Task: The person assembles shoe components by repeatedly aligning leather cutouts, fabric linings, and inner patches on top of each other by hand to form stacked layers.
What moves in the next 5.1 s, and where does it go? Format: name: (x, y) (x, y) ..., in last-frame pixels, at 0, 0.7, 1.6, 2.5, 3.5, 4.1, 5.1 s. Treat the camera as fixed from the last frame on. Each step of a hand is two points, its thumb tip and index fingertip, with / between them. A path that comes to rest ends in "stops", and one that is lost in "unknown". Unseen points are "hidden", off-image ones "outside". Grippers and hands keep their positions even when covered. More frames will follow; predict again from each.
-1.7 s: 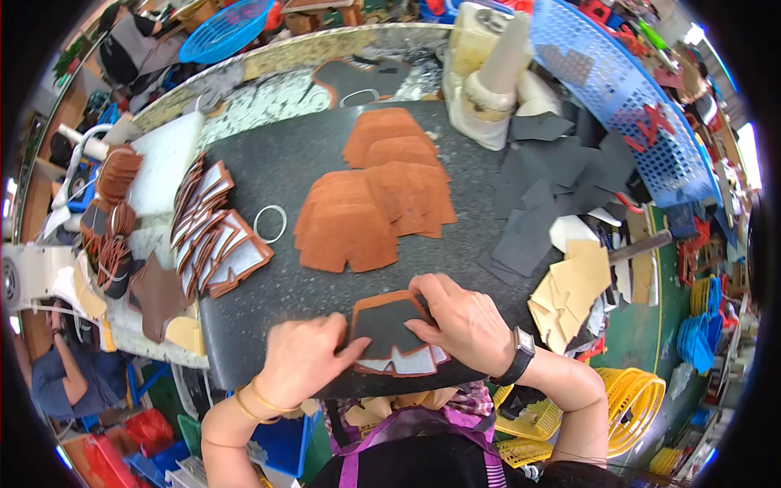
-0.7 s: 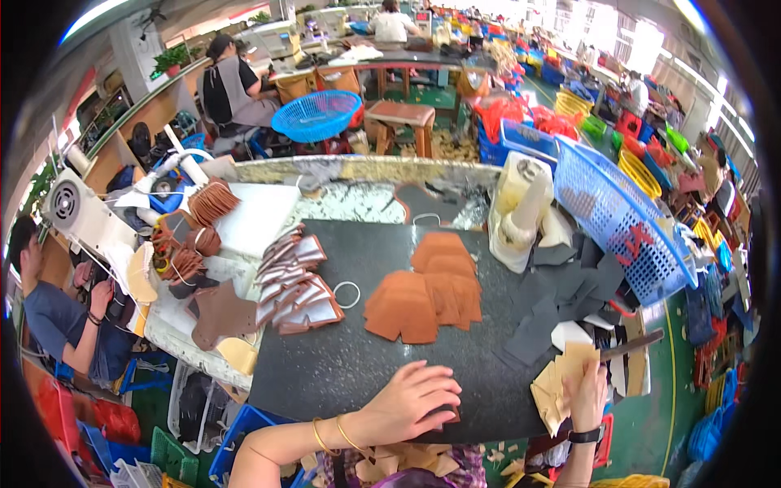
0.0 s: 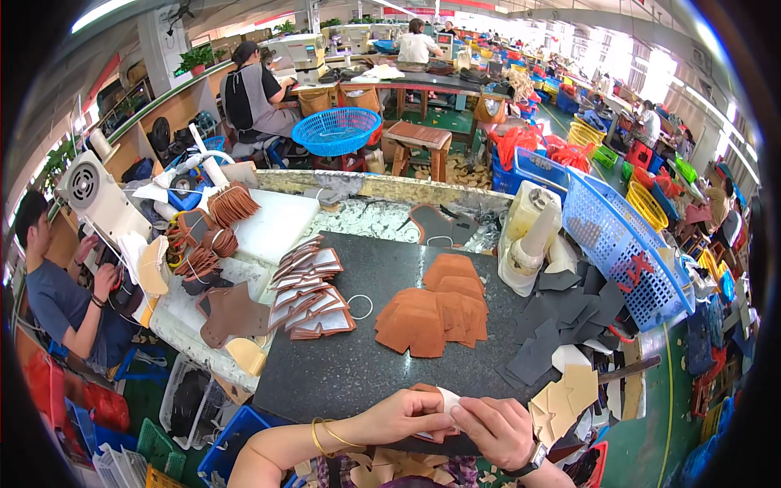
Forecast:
white adhesive patch: (448, 405) (437, 440) (427, 406) (420, 386) stops
brown leather cutout: (410, 329) (410, 329) (410, 329) (431, 391) (423, 403) (422, 405) (430, 399)
black fabric lining: (533, 359) (533, 359) (533, 359) (540, 356) (420, 422) (418, 424) hidden
left hand: (450, 417)/(450, 430) (421, 452)/(407, 465) (408, 414)/(390, 416) (405, 399)/(412, 378) (403, 418)/(395, 417) (405, 421)/(388, 418) (468, 432)/(471, 436)
right hand: (466, 430)/(454, 412) (455, 453)/(453, 437) (446, 421)/(453, 394) (535, 374)/(551, 357) (442, 428)/(446, 404) (440, 431)/(447, 406) (528, 414)/(532, 396)

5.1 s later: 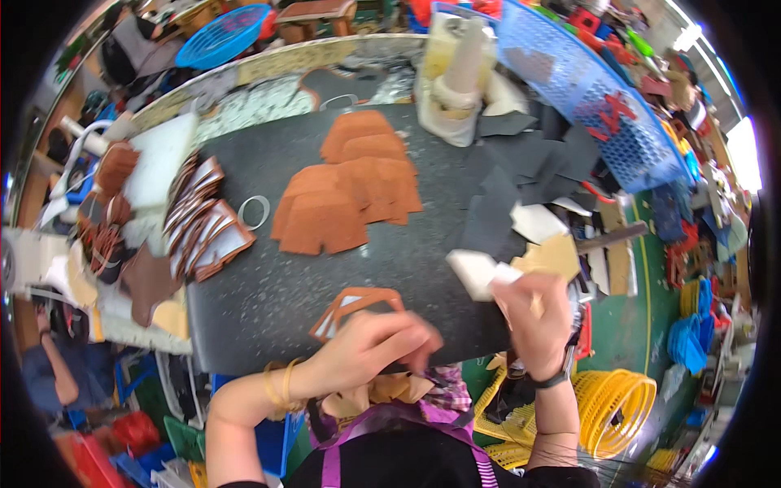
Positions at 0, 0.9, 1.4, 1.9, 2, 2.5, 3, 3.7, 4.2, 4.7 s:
white adhesive patch: (481, 273) (404, 381) (376, 334) (378, 331) (376, 330) (388, 340) stops
brown leather cutout: (323, 224) (323, 224) (323, 224) (323, 224) (323, 224) (319, 220) (357, 306) stops
left hand: (423, 350)/(430, 351) (362, 417)/(337, 420) (354, 343)/(338, 356) (360, 346)/(339, 360) (358, 344)/(335, 355) (310, 255)/(304, 229) (355, 365)/(355, 346) (353, 365)/(365, 346) (352, 364)/(364, 344) (358, 360)/(363, 346)
right hand: (501, 306)/(500, 283) (436, 385)/(422, 377) (405, 325)/(409, 314) (400, 318)/(407, 314) (398, 319)/(408, 312) (474, 242)/(484, 226) (409, 329)/(404, 322) (384, 329)/(390, 318) (394, 274)/(398, 270) (363, 289)/(358, 276)

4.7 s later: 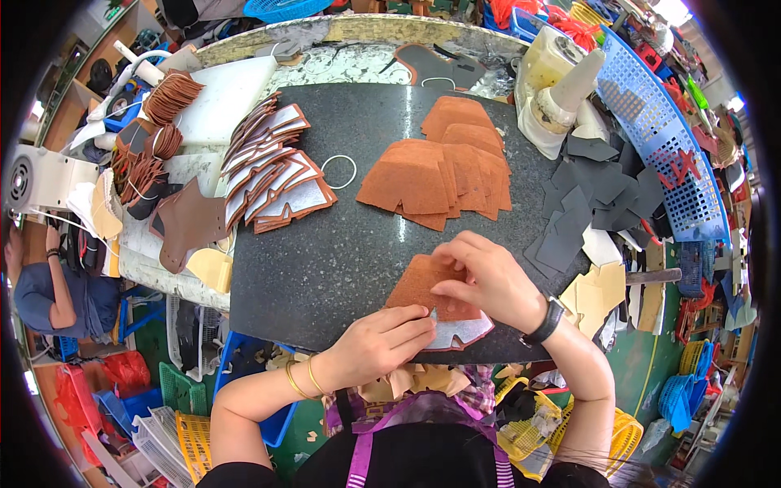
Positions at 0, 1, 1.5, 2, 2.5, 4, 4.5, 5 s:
brown leather cutout: (432, 290) (434, 285) (433, 291) (442, 273) stops
black fabric lining: (563, 239) (563, 239) (563, 239) (562, 244) (467, 310) (443, 300) stops
white adhesive patch: hidden hidden hidden hidden hidden (604, 295) (521, 317) (472, 338)
left hand: (415, 345)/(427, 332) (412, 344)/(426, 333) (419, 357)/(433, 333) (463, 329)/(473, 269) (448, 295)/(438, 290) (430, 291)/(428, 271) (510, 338)/(501, 357) (478, 362)/(470, 377)
right hand: (444, 275)/(443, 260) (446, 270)/(452, 247) (486, 261)/(491, 256) (563, 253)/(574, 241) (496, 301)/(500, 275) (594, 314)/(605, 309) (528, 356)/(523, 341) (477, 368)/(471, 350)

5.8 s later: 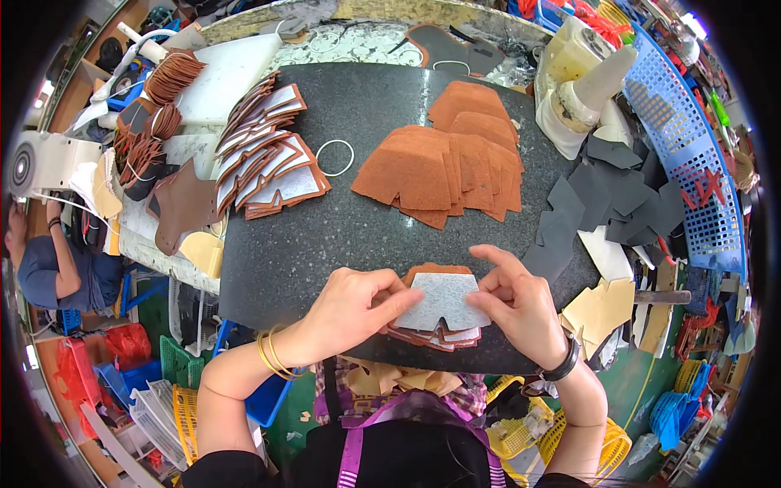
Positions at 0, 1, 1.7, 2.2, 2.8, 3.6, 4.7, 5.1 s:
white adhesive patch: (442, 301) (480, 315) stops
brown leather cutout: (400, 177) (413, 170) (440, 285) stops
black fabric lining: (544, 259) (544, 259) (549, 259) (482, 327) (436, 314) (435, 315) (436, 307) (436, 307)
white adhesive patch: hidden hidden hidden hidden hidden hidden (448, 348) (445, 387)
left hand: (412, 298)/(397, 306) (403, 199)/(404, 184) (525, 219)/(560, 214) (432, 296)/(426, 302) (408, 305)/(390, 311) (408, 326)/(421, 279) (448, 365)/(431, 378) (422, 386)/(402, 399)
right hand: (470, 299)/(473, 255) (467, 306)/(489, 286) (562, 260)/(564, 233) (487, 339)/(476, 303) (461, 321)/(476, 299) (454, 321)/(470, 289) (448, 400)/(452, 383) (469, 390)/(464, 382)

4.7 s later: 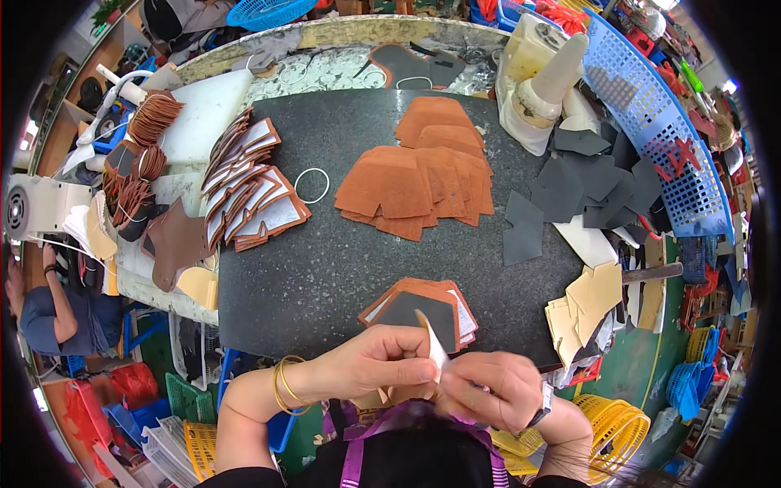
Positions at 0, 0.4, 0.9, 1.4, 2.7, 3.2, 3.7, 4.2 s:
stack of layered leather pieces: (419, 314) (419, 314) (419, 314) (419, 314) (240, 131) stops
white adhesive patch: (434, 351) (438, 389) (422, 334) (421, 324) (239, 127) hidden hidden hidden
brown leather cutout: (384, 185) (384, 185) (384, 185) (384, 185) (384, 185) (387, 170) (431, 310) (435, 294)
black fabric lining: (522, 228) (522, 228) (522, 228) (522, 228) (522, 228) (522, 228) (508, 262) (420, 309)
left hand: (434, 367)/(421, 381) (416, 390)/(400, 405) (395, 328)/(379, 333) (404, 317)/(381, 323) (229, 132)/(231, 133) (379, 196)/(371, 191) (434, 313)/(423, 300) (400, 300)/(385, 310)
right hand: (442, 401)/(441, 383) (463, 390)/(454, 381) (452, 346)/(456, 335) (451, 330)/(453, 290) (404, 294)/(397, 256) (428, 257)/(428, 248) (518, 249)/(516, 229) (451, 311)/(459, 276)

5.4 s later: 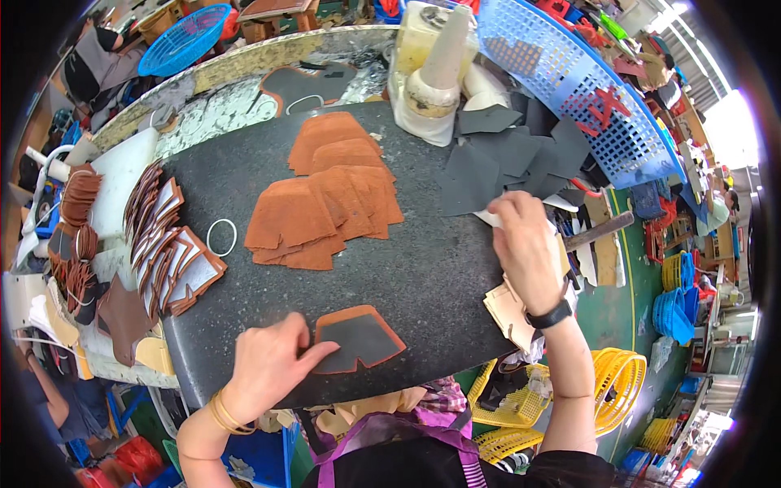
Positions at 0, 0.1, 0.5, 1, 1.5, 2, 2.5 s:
white adhesive patch: hidden hidden (540, 257) (518, 244) (491, 239) (393, 375) (372, 432)
left hand: (323, 347)/(298, 346) (321, 357)/(298, 343) (371, 366)/(374, 345) (515, 287)/(502, 263) (484, 240)/(463, 244) (377, 393)/(365, 405) (380, 409)/(385, 426)
right hand: (500, 226)/(497, 216) (522, 252)/(525, 238) (522, 287)/(547, 243) (526, 239)/(535, 237) (485, 282)/(511, 229) (393, 380)/(381, 339) (388, 415)/(374, 401)

